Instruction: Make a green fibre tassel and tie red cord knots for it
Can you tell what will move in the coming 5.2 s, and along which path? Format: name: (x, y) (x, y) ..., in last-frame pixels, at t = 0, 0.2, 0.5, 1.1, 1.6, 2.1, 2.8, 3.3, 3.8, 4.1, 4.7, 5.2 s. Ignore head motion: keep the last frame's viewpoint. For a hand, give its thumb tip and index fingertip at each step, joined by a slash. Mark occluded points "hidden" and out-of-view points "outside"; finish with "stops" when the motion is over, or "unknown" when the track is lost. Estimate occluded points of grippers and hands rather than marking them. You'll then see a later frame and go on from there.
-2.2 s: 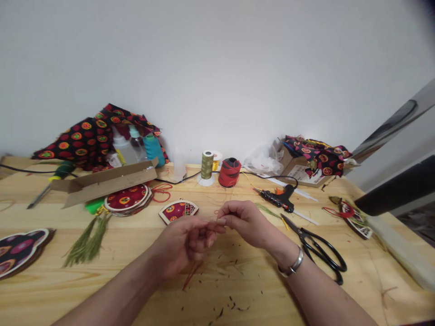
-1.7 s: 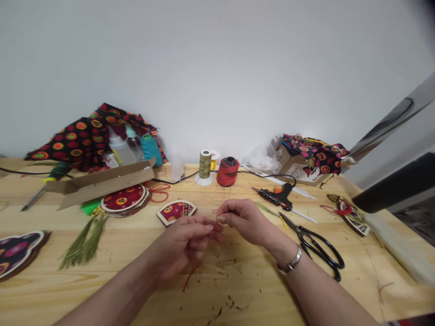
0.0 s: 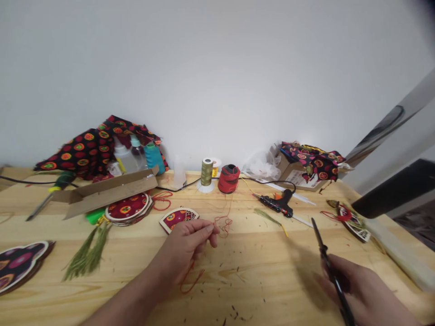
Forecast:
black scissors: (332, 274) (272, 246) (251, 233) (244, 245) (243, 244) (242, 242) (254, 252) (260, 259) stops
short red cord: (192, 276) (194, 279) (194, 276) (194, 274) (196, 275) (195, 275) (192, 262) (191, 263) (191, 265) (192, 266) (191, 268) (193, 271)
thin red thread: (223, 223) (223, 222) (221, 220) (224, 218) (225, 219) (224, 218) (223, 221) (221, 223) (210, 231) (220, 213) (216, 215) (217, 219)
left hand: (216, 226)/(219, 234) (214, 223)/(216, 231) (211, 218)/(214, 226) (211, 219)/(213, 233) (212, 221)/(211, 239) (212, 221)/(212, 237) (198, 209)/(201, 212) (199, 208)/(203, 214) (204, 212)/(206, 219) (207, 215)/(209, 223) (207, 217)/(212, 224) (214, 224)/(220, 234)
right hand: (317, 276)/(324, 285) (258, 262)/(262, 249) (236, 239)/(243, 244) (231, 255)/(249, 256) (228, 252)/(245, 255) (233, 250)/(244, 254) (250, 278)/(266, 261) (260, 224)/(261, 234) (216, 230)/(216, 234) (225, 206)/(225, 212) (221, 213)/(217, 216) (217, 217)/(222, 222)

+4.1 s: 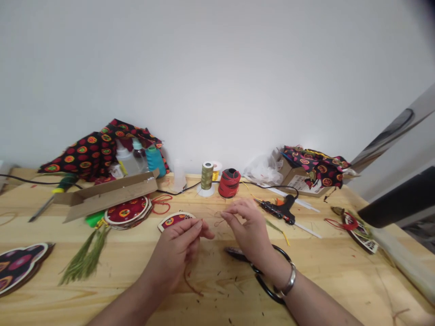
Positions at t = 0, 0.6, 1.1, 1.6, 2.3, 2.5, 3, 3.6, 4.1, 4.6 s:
short red cord: (188, 276) (187, 278) (189, 281) (189, 283) stops
thin red thread: (219, 220) (214, 222) (216, 227) (213, 227) (213, 229) (213, 229) (212, 228) hidden hidden (217, 226)
left hand: (205, 222)/(208, 230) (205, 224)/(210, 232) (213, 232)/(219, 242) (212, 229)/(214, 239) (213, 234)/(212, 254) (214, 233)/(216, 246) (215, 233)/(217, 244) (215, 233)/(220, 240) (218, 234)/(222, 237) (217, 235)/(218, 245)
right hand: (224, 213)/(224, 219) (220, 220)/(216, 223) (216, 224)/(221, 230) (208, 240)/(208, 241) (216, 229)/(219, 235) (215, 229)/(218, 235) (214, 231)/(212, 229) (217, 227)/(219, 234) (218, 225)/(218, 232) (217, 223)/(216, 226)

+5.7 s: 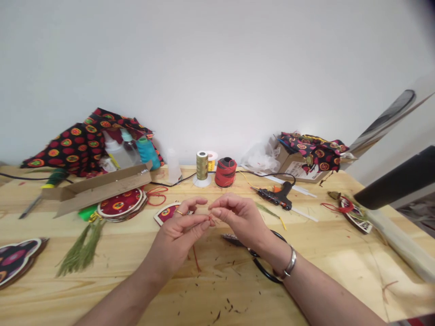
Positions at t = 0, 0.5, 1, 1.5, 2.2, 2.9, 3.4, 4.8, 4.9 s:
short red cord: (196, 255) (201, 249) (203, 206) (207, 202) (207, 218) (201, 228) (203, 207) (209, 226) (209, 227)
left hand: (208, 222)/(216, 223) (203, 216)/(208, 215) (181, 203)/(185, 204) (177, 202)/(177, 210) (193, 211)/(197, 208) (199, 217)/(204, 220) (174, 198)/(179, 199) (214, 224)/(205, 234) (216, 224)/(208, 228)
right hand: (213, 210)/(211, 213) (204, 223)/(201, 233) (218, 204)/(218, 216) (224, 198)/(224, 210) (221, 204)/(207, 194) (202, 225)/(195, 236) (214, 208)/(214, 218) (217, 222)/(216, 230) (217, 222)/(216, 231)

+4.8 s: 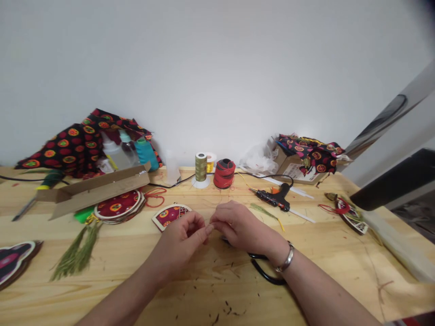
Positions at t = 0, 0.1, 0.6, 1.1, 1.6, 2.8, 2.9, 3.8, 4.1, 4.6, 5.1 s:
black scissors: (257, 257) (257, 257) (257, 257) (257, 257) (257, 257) (250, 264) (243, 264) (237, 254) (241, 252) (290, 275) (311, 256)
short red cord: (208, 228) (208, 228) (210, 223) (211, 218) (209, 217) (207, 220) (208, 220) (207, 224) (209, 223) (186, 249) (187, 251)
thin red thread: hidden hidden (217, 219) (218, 212) (221, 207) (214, 210) (213, 208) (215, 209) (241, 221) stops
left hand: (213, 226)/(203, 235) (215, 226)/(207, 229) (211, 225)/(216, 228) (210, 224)/(216, 222) (209, 220)/(213, 221) (208, 219)/(211, 223) (208, 219)/(211, 223) (210, 222)/(217, 222) (210, 221)/(215, 222) (208, 215)/(209, 221) (208, 218)/(210, 222)
right hand: (216, 224)/(215, 232) (216, 224)/(215, 233) (218, 218)/(218, 225) (221, 208)/(222, 216) (236, 193)/(229, 192) (247, 293)/(245, 280) (239, 291)/(244, 284) (231, 262)/(231, 271) (233, 260)/(237, 268) (299, 280)/(297, 279) (338, 254)/(314, 255)

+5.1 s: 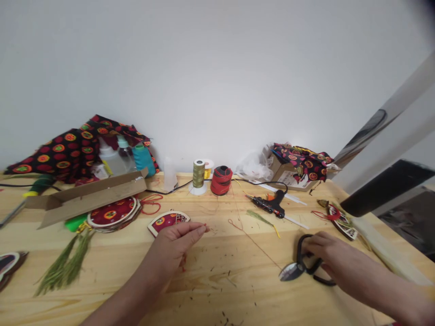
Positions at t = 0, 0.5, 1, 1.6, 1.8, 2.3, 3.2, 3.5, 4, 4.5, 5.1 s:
black scissors: (306, 263) (313, 257) stops
short red cord: (185, 260) (184, 260) (195, 218) (210, 233) (209, 234) (211, 235) (217, 224) (219, 225) (208, 243) (210, 236) (211, 236)
left hand: (206, 225)/(208, 229) (207, 225)/(208, 231) (194, 212)/(198, 219) (211, 216)/(215, 223) (212, 219)/(214, 225) (216, 220)/(218, 228) (217, 230)/(224, 230) (220, 234)/(225, 237) (208, 215)/(213, 225) (207, 218)/(207, 225) (206, 216)/(206, 225)
right hand: (330, 260)/(309, 262) (273, 258)/(273, 266) (207, 257)/(200, 263) (222, 217)/(219, 224) (222, 217)/(219, 222) (222, 215)/(220, 221) (219, 210)/(217, 219) (217, 215)/(224, 220) (207, 262)/(207, 258) (206, 221)/(206, 220) (207, 220)/(207, 220)

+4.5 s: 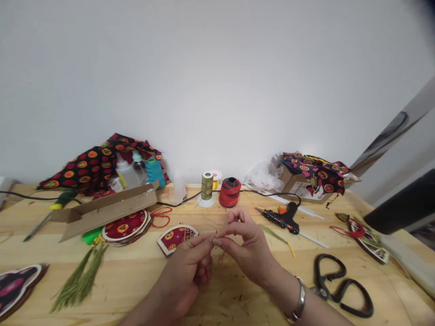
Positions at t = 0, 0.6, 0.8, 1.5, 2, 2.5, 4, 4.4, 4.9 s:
short red cord: (220, 255) (221, 255) (220, 252) (222, 254) (223, 254) (224, 253) (226, 239) (234, 227) (251, 222)
left hand: (217, 235)/(217, 242) (216, 233)/(216, 242) (217, 234)/(214, 248) (216, 232)/(217, 241) (219, 233)/(223, 238) (220, 236)/(223, 242) (226, 246)/(231, 239) (223, 241)/(228, 243) (226, 245)/(229, 252)
right hand: (216, 238)/(216, 237) (217, 237)/(217, 237) (216, 240)/(218, 237) (218, 239)/(219, 241) (217, 235)/(220, 238) (217, 239)/(216, 235) (228, 230)/(227, 240) (247, 210)/(250, 222) (258, 203)/(258, 213)

